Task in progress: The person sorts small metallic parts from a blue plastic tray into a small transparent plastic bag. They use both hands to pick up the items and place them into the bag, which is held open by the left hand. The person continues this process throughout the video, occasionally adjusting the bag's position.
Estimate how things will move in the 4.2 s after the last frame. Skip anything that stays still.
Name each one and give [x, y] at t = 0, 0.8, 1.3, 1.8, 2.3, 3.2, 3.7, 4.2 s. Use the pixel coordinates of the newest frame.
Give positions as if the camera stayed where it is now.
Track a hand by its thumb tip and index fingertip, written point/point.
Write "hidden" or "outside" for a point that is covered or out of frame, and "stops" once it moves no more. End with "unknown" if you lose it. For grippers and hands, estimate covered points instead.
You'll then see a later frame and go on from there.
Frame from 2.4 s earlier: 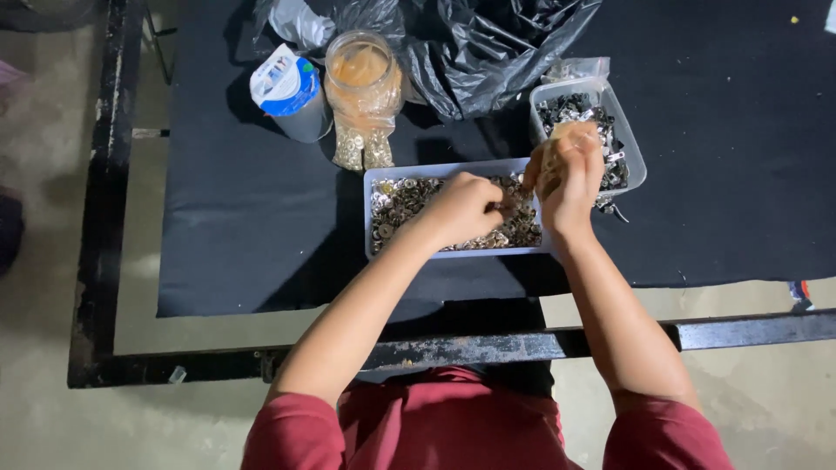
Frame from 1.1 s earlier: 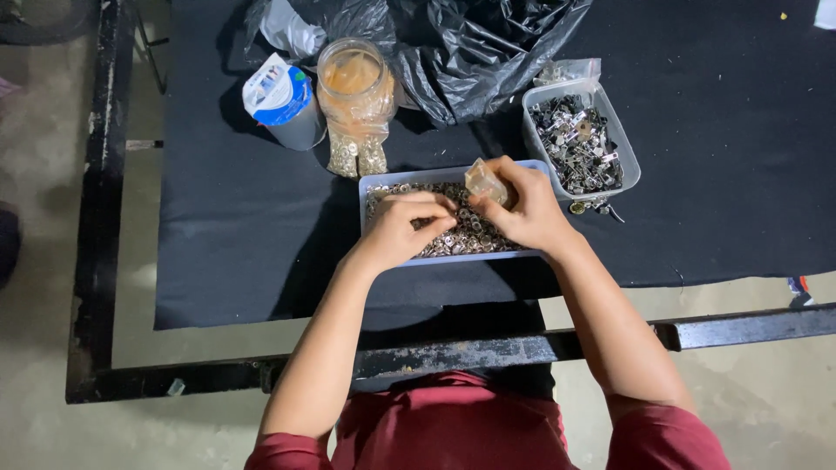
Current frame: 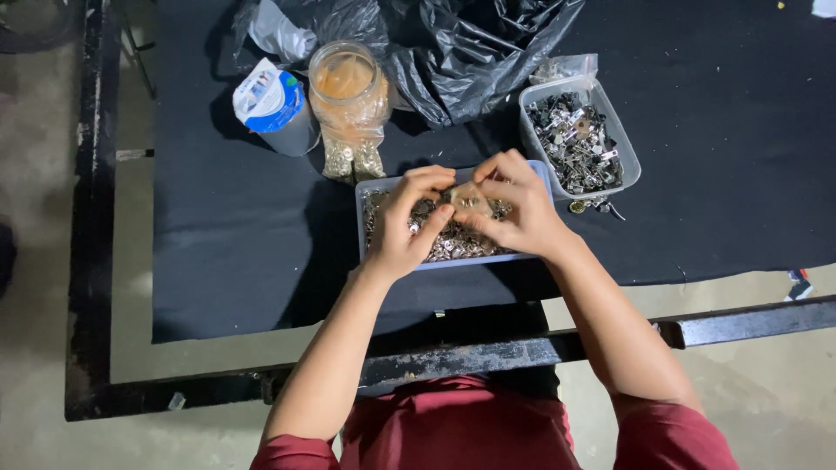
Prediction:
small transparent plastic bag: [469, 200] [415, 191] [422, 195] stops
left hand: [451, 205]/[454, 180] [436, 196]/[430, 187] [441, 203]/[428, 189] stops
right hand: [457, 215]/[467, 201] [447, 234]/[447, 205] [454, 223]/[450, 218] [459, 214]/[452, 209] [458, 212]/[455, 194] [456, 213]/[455, 209] [452, 242]/[447, 209] [453, 228]/[447, 218]

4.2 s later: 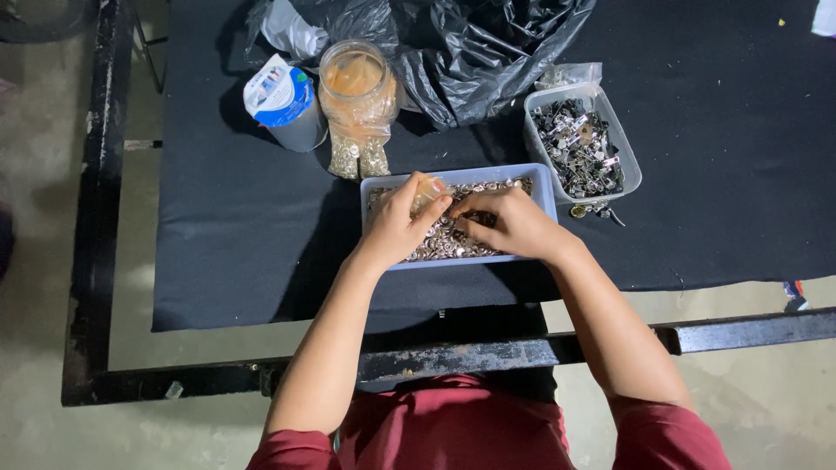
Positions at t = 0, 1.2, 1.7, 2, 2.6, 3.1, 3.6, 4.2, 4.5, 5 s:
small transparent plastic bag: [428, 195] [433, 197] [439, 212] [439, 210] [419, 179] [425, 183] [416, 177] [428, 182] [430, 187] [443, 204]
left hand: [448, 199]/[439, 190] [451, 204]/[443, 190] [458, 219]/[449, 203] [457, 220]/[451, 204] [427, 185]/[427, 163] [434, 189]/[428, 158] [427, 185]/[418, 155] [438, 193]/[432, 164] [441, 195]/[436, 166] [456, 217]/[453, 192]
right hand: [456, 227]/[451, 216] [475, 199]/[470, 187] [463, 211]/[460, 210] [459, 210]/[455, 215] [462, 218]/[455, 197] [456, 225]/[452, 214] [463, 211]/[456, 199] [463, 224]/[454, 215] [461, 219]/[457, 206] [469, 194]/[470, 190]

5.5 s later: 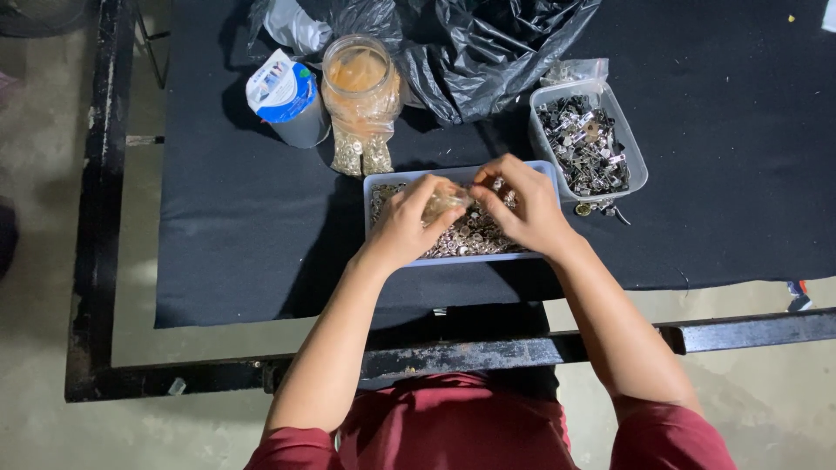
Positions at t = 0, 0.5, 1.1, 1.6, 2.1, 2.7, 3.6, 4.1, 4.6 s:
right hand: [474, 188]/[475, 180] [464, 220]/[458, 205] [463, 228]/[458, 213] [453, 240]/[459, 206] [470, 209]/[461, 199] [469, 207]/[468, 207] [470, 207]/[460, 192] [465, 211]/[460, 204] [467, 202]/[462, 189]

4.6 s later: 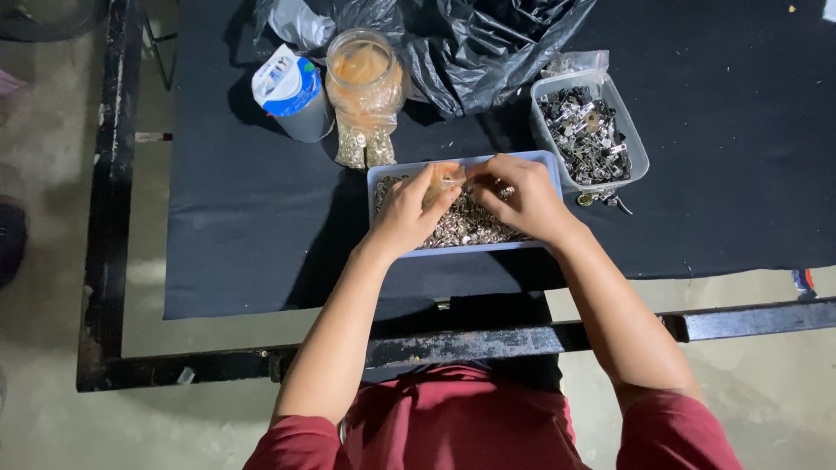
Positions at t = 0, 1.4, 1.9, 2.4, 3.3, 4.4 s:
small transparent plastic bag: [444, 184] [446, 188] [446, 189] [446, 191] [447, 193] [446, 201]
left hand: [457, 189]/[458, 171] [458, 193]/[460, 177] [462, 194]/[460, 178] [462, 194]/[462, 175] [466, 197]/[460, 178] [466, 210]/[460, 192]
right hand: [470, 191]/[464, 178] [466, 191]/[473, 193] [465, 205]/[464, 199] [463, 224]/[463, 207] [465, 221]/[462, 197] [465, 196]/[469, 191]

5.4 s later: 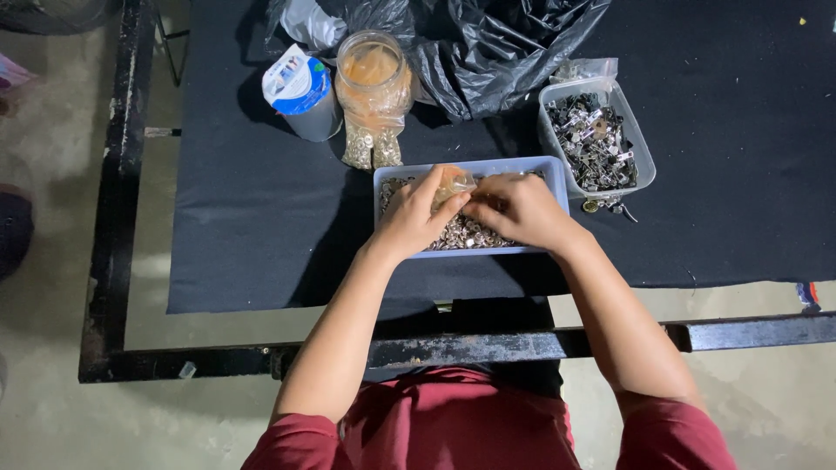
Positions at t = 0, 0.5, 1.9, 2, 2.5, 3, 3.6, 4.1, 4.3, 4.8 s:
small transparent plastic bag: [452, 188] [448, 188] [464, 198] [466, 196] [523, 215] [581, 247] [618, 253] [544, 215] [518, 205] [536, 192]
left hand: [462, 199]/[458, 176] [458, 194]/[451, 182] [462, 205]/[469, 203] [473, 198]/[479, 193] [523, 218]/[528, 205] [591, 243]/[596, 239] [549, 251]/[549, 189] [483, 262]/[501, 173] [495, 266]/[504, 167] [528, 216]/[530, 201]
right hand: [469, 207]/[469, 199] [476, 209]/[475, 199] [469, 208]/[468, 188] [482, 202]/[486, 166] [519, 228]/[522, 209] [581, 249]/[592, 224] [624, 249]/[618, 240] [542, 211]/[544, 206] [521, 205]/[530, 197] [542, 197]/[550, 177]

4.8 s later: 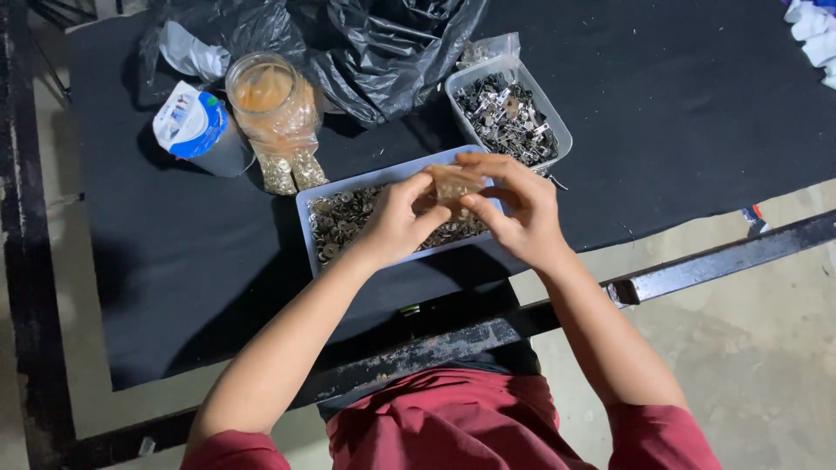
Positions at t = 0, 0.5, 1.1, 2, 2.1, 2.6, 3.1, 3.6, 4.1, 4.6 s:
small transparent plastic bag: [455, 187] [407, 192] [372, 197] [373, 200] [372, 200] [377, 214] [379, 211] [385, 215] [345, 190] [294, 185]
left hand: [457, 210]/[455, 195] [430, 208]/[424, 190] [392, 201]/[381, 195] [394, 200]/[388, 192] [390, 200]/[388, 193] [392, 217]/[393, 199] [392, 215]/[392, 197] [395, 221]/[394, 204] [354, 185]/[353, 168] [288, 171]/[304, 166]
right hand: [457, 194]/[460, 171] [431, 178]/[425, 175] [398, 230]/[394, 211] [400, 203]/[396, 191] [397, 203]/[395, 193] [403, 205]/[402, 207] [408, 191]/[408, 198] [394, 204]/[397, 206] [406, 208]/[395, 191] [407, 224]/[402, 212]

